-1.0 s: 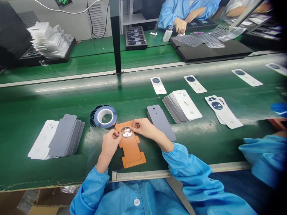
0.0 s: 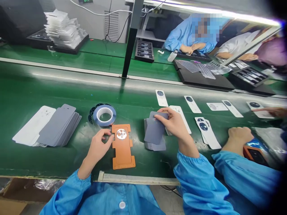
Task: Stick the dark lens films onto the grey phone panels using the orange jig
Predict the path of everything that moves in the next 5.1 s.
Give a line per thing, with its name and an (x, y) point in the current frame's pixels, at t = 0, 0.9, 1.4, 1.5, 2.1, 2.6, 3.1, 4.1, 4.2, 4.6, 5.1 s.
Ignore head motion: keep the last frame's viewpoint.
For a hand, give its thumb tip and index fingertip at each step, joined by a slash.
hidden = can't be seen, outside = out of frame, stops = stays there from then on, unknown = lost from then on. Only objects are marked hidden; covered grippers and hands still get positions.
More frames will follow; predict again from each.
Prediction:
grey phone panel with white face: (156, 128) (122, 146) (122, 145) (122, 145) (111, 148) (123, 116) (121, 95) (123, 93) stops
round dark lens film: (121, 134) hidden hidden hidden (111, 134) (124, 105) (121, 90) (123, 88) stops
round dark lens film: hidden hidden hidden hidden hidden hidden hidden (96, 135) (98, 135) (118, 134) (120, 133)
left hand: (113, 136)/(111, 135) (120, 148)/(115, 127) (119, 148)/(122, 133) (119, 149)/(122, 133) (112, 139)/(111, 133) (101, 133)/(100, 128) (94, 134)/(94, 129) (96, 144)/(99, 143) (96, 145)/(99, 144) (84, 138)/(77, 128) (116, 134)/(113, 134)
right hand: (154, 116)/(155, 113) (123, 134)/(119, 127) (128, 140)/(119, 132) (128, 141)/(120, 133) (123, 156)/(118, 145) (130, 121)/(131, 114) (126, 95)/(128, 94) (97, 136)/(95, 128) (97, 137)/(95, 130) (119, 133)/(118, 136) (124, 133)/(124, 130)

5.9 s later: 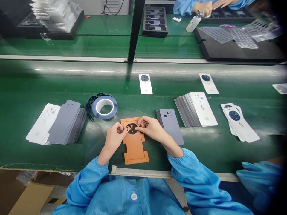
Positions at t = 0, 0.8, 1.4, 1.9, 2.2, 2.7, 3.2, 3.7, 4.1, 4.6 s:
grey phone panel with white face: (171, 125) (171, 125) (175, 129) (165, 132) (176, 128) (147, 143) (136, 146) (135, 143) (133, 143) (133, 144)
left hand: (126, 129)/(122, 132) (126, 130)/(122, 133) (118, 135)/(116, 138) (123, 139)/(121, 140) (124, 140)/(123, 141) (127, 146)/(123, 133) (132, 147)/(124, 126) (132, 149)/(125, 126) (132, 149)/(133, 131) (127, 142)/(123, 128)
right hand: (135, 128)/(139, 126) (139, 127)/(142, 127) (166, 115)/(169, 108) (163, 110)/(163, 109) (172, 108)/(172, 108) (141, 125)/(142, 124) (128, 129)/(128, 128) (131, 128)/(128, 124) (136, 136)/(128, 129) (135, 145)/(132, 135)

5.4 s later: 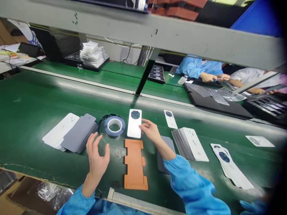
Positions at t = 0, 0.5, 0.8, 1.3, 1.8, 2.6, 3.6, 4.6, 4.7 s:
grey phone panel with white face: (135, 123) (134, 111) (140, 113) stops
round dark lens film: (135, 115) (135, 106) (140, 108) stops
round dark lens film: hidden (103, 138) (107, 142) (113, 147) (135, 155) (134, 149) stops
left hand: (108, 144)/(102, 136) (103, 146)/(102, 138) (108, 152)/(109, 144) (112, 152)/(114, 149) (102, 146)/(96, 136) (129, 147)/(125, 150) (129, 148)/(124, 151) stops
right hand: (138, 126)/(139, 121) (138, 111)/(138, 110) (123, 134)/(122, 135) (116, 145)/(114, 143) (138, 156)/(137, 157) (139, 150)/(141, 149) (139, 149)/(144, 149) stops

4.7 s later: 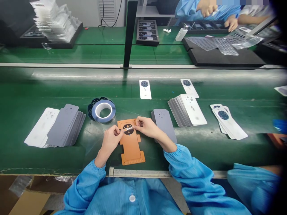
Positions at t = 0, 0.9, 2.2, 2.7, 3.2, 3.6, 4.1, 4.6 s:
grey phone panel with white face: (165, 125) (165, 125) (129, 144) (130, 143) (130, 142) (123, 145) (119, 119) (122, 87)
round dark lens film: (128, 129) (128, 130) hidden hidden hidden hidden (115, 107) (122, 81)
left hand: (123, 131)/(118, 135) (122, 131)/(118, 135) (120, 137)/(120, 125) (125, 144)/(123, 125) (126, 145)/(127, 131) (121, 139)/(121, 135) (109, 131)/(109, 126) (98, 135)/(93, 128)
right hand: (133, 127)/(139, 127) (140, 126)/(143, 126) (130, 127)/(129, 122) (133, 128)/(130, 123) (134, 131)/(130, 125) (133, 147)/(129, 136) (127, 117)/(127, 107) (128, 88)/(129, 84)

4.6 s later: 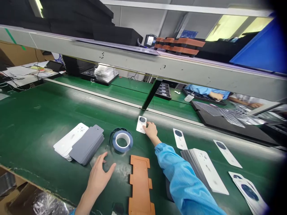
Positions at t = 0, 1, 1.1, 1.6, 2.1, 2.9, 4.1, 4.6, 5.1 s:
grey phone panel with white face: (141, 124) (177, 138) stops
round dark lens film: (142, 119) (175, 132) stops
round dark lens film: hidden hidden hidden (120, 173) (145, 173) (140, 168) stops
blue roll of lens film tape: (122, 141) (131, 138) stops
left hand: (112, 162)/(107, 153) (123, 179)/(123, 166) (123, 175)/(124, 167) (121, 164)/(123, 169) (114, 159)/(111, 151) (134, 166)/(131, 167) stops
right hand: (145, 126)/(145, 123) (121, 161)/(118, 157) (121, 162)/(118, 161) (125, 169)/(122, 169) (147, 171)/(148, 174) (144, 168)/(147, 169) (143, 167)/(150, 171) (143, 168)/(150, 171) (145, 167)/(150, 170)

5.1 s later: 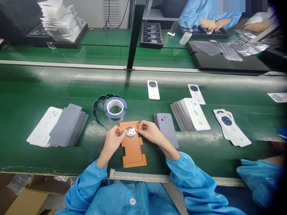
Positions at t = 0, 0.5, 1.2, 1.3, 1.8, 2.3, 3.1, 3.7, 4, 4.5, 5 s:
grey phone panel with white face: (167, 130) (167, 130) (133, 145) (133, 145) (132, 145) (132, 144) (136, 95) (131, 89) (136, 89) stops
round dark lens film: (130, 131) (130, 132) hidden hidden hidden hidden (135, 86) (130, 83) (135, 83) stops
round dark lens film: hidden hidden hidden hidden hidden hidden hidden (98, 130) (101, 133) (106, 142) (131, 133)
left hand: (125, 133)/(121, 134) (123, 133)/(121, 134) (127, 142)/(121, 125) (129, 142)/(122, 125) (128, 144)/(130, 130) (123, 141)/(122, 133) (103, 133)/(101, 128) (99, 130)/(95, 121) (102, 134)/(106, 132) (101, 134)/(108, 135) (115, 136)/(113, 134)
right hand: (135, 130)/(140, 130) (164, 124)/(165, 112) (134, 131)/(134, 126) (133, 132)/(133, 126) (135, 135)/(130, 129) (135, 148)/(134, 136) (140, 95)/(141, 91) (135, 90)/(134, 89) (116, 125)/(113, 123) (110, 139)/(109, 140) (134, 135)/(138, 132)

